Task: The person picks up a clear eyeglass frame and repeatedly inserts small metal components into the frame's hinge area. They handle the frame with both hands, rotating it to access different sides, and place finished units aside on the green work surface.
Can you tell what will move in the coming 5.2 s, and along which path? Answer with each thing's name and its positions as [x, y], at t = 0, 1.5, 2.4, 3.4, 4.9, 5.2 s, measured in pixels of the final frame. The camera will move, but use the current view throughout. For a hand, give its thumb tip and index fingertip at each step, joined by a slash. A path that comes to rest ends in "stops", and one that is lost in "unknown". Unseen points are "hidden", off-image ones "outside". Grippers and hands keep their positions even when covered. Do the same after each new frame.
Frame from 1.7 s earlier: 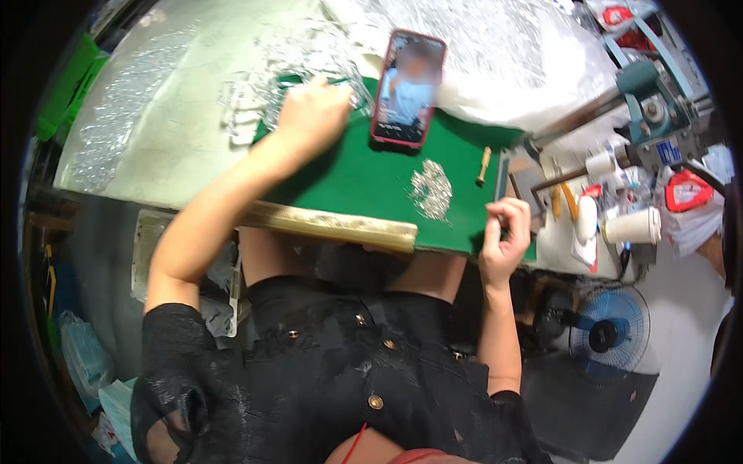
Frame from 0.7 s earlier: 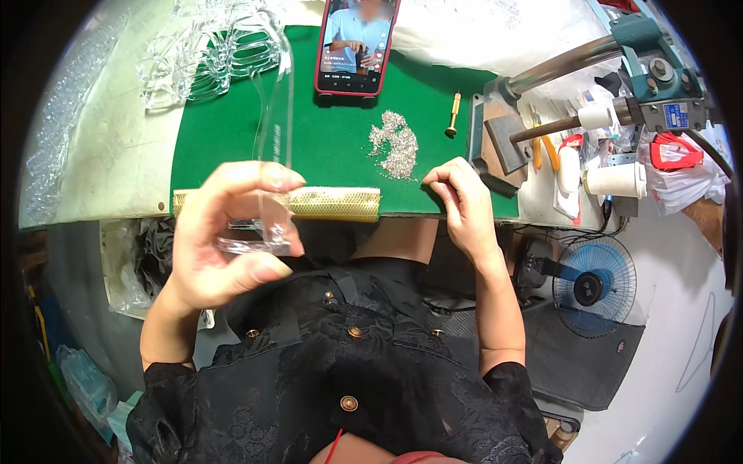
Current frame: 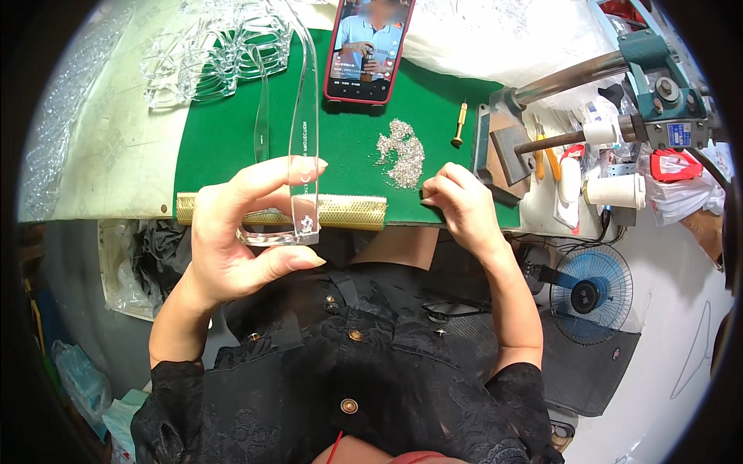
clear eyeglass frame: [288, 215] [463, 227] [469, 221] [588, 141] [219, 212] [222, 214]
left hand: [317, 282]/[301, 158] [460, 264]/[481, 168] [461, 248]/[484, 156] [568, 160]/[567, 157] [167, 156]/[188, 114] [232, 210]/[238, 128]
right hand: [428, 199]/[432, 191] [468, 229]/[486, 214] [477, 225]/[499, 203] [599, 151]/[593, 144] [430, 198]/[435, 189] [431, 188]/[432, 184]

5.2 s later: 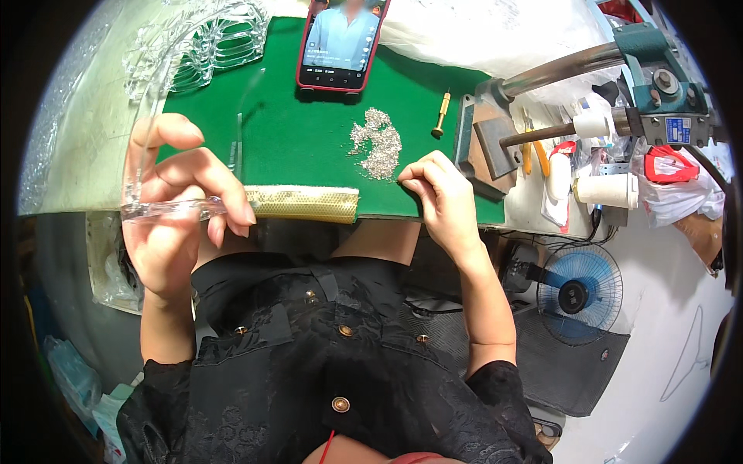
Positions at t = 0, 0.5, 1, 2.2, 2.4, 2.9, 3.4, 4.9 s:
clear eyeglass frame: [174, 206] [195, 190] [219, 200] [257, 263] [284, 250] [265, 266] [371, 204] [626, 152]
left hand: [181, 202]/[194, 118] [190, 204]/[205, 97] [225, 243]/[237, 100] [446, 269]/[445, 147] [446, 265]/[443, 147] [450, 267]/[448, 146] [463, 240]/[452, 125] [558, 153]/[543, 145]
right hand: [409, 181]/[409, 176] [402, 186]/[410, 181] [403, 187]/[412, 186] [440, 214]/[457, 194] [438, 208]/[459, 191] [434, 215]/[462, 197] [455, 202]/[466, 182] [611, 144]/[611, 137]

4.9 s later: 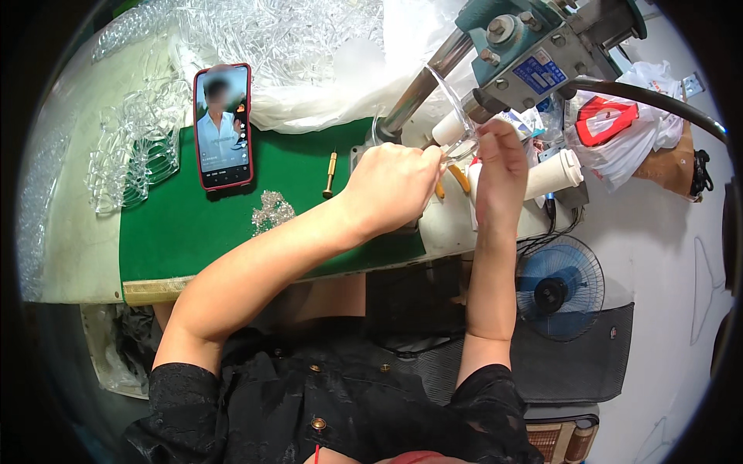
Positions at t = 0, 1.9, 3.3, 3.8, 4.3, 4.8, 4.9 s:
clear eyeglass frame: [460, 142] [70, 246] stops
clear eyeglass frame: hidden hidden [209, 302] [290, 294] [288, 291] stops
left hand: [441, 170]/[423, 170] [136, 80]/[141, 65] [231, 324]/[206, 243] [305, 320]/[293, 228] [302, 317]/[294, 227] stops
right hand: [496, 134]/[495, 127] [342, 242]/[340, 237] [319, 247]/[323, 248] [285, 295]/[299, 277] [281, 296]/[300, 271] [275, 292]/[297, 267] [276, 291]/[298, 267]

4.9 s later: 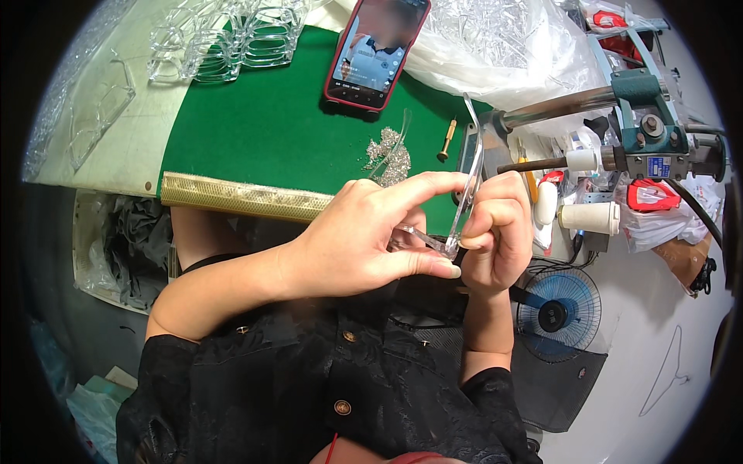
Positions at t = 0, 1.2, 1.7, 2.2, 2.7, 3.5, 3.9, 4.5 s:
clear eyeglass frame: [442, 238] [450, 237] [504, 197] [570, 166] [569, 163] [430, 213] [190, 204] [265, 185]
left hand: [438, 269]/[462, 182] [445, 265]/[469, 174] [493, 219]/[511, 154] [542, 182]/[544, 178] [546, 174]/[545, 171] [353, 200]/[433, 157] [148, 145]/[189, 112] [280, 212]/[281, 104]
right hand: [456, 242]/[464, 222] [468, 239]/[477, 225] [509, 217]/[512, 181] [578, 177]/[572, 167] [680, 230]/[686, 204] [419, 227]/[425, 199] [415, 218]/[418, 195] [417, 205]/[417, 199]

